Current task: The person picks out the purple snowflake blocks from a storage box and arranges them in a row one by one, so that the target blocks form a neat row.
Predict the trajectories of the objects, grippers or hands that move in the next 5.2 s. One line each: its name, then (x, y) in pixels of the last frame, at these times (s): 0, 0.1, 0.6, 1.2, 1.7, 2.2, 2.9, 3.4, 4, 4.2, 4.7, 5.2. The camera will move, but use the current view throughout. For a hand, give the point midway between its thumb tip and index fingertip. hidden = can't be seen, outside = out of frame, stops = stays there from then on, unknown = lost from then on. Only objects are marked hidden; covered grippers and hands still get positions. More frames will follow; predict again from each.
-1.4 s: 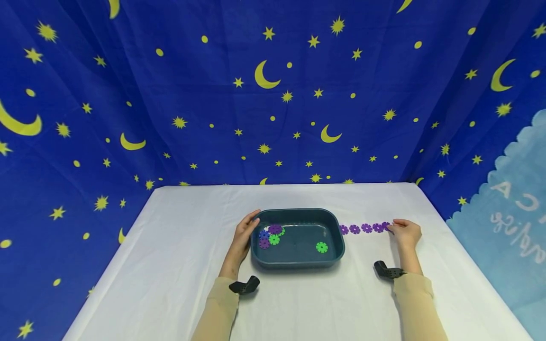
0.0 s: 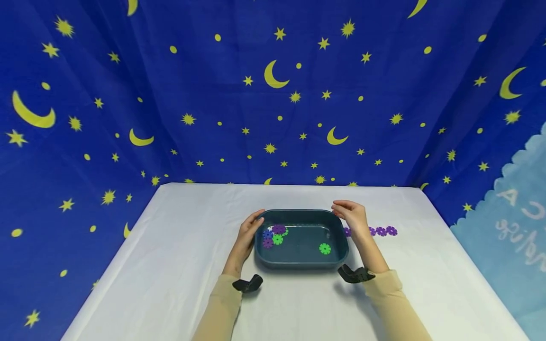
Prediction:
purple snowflake block: (279, 229) (279, 229) (279, 229) (279, 229) (276, 231) (279, 232) (293, 223) (320, 213) (362, 213) (373, 215) (395, 222) (403, 228)
right hand: (332, 204) (324, 205) (291, 212) (280, 226) (276, 232) (274, 229) (293, 220) (321, 210) (362, 210) (375, 213) (398, 221) (406, 227)

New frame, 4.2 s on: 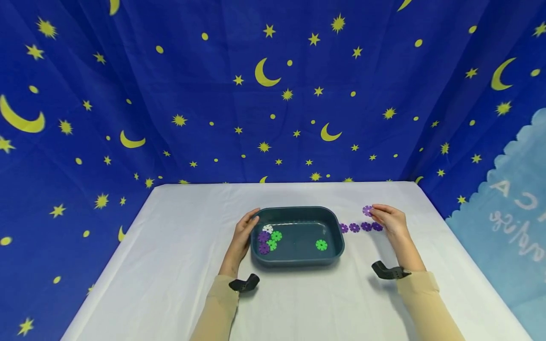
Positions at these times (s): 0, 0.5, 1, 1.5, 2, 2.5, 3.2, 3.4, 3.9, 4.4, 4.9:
purple snowflake block: (368, 210) (390, 217) (398, 223) stops
right hand: (370, 208) (393, 216) (401, 222) (403, 224) (398, 219) (361, 208) (305, 211) (292, 213) (271, 224) (263, 236) (256, 236)

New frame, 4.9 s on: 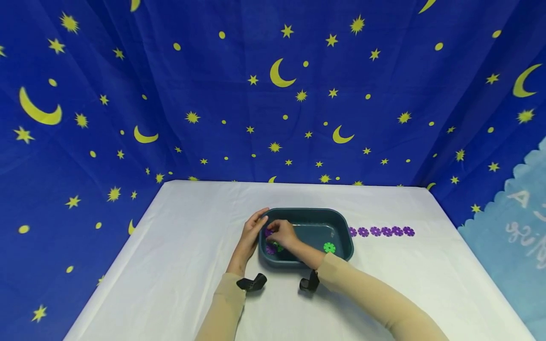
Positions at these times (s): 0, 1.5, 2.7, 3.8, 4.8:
purple snowflake block: (268, 233) (312, 218) (396, 212) (420, 229) (420, 231)
right hand: (265, 236) (309, 215) (395, 208) (424, 228) (388, 207)

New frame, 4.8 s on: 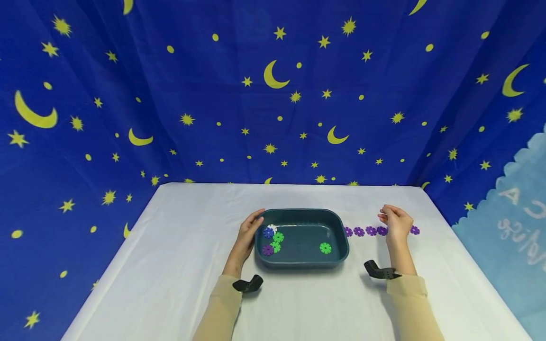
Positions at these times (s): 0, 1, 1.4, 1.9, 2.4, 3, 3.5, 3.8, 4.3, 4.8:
purple snowflake block: (268, 250) (268, 250) (268, 250) (268, 250) (266, 251) (273, 244) (305, 222) (328, 212) (365, 208) (398, 211)
right hand: (382, 206) (294, 215) (272, 230) (267, 246) (263, 249) (271, 237) (307, 216) (331, 207) (368, 203) (404, 209)

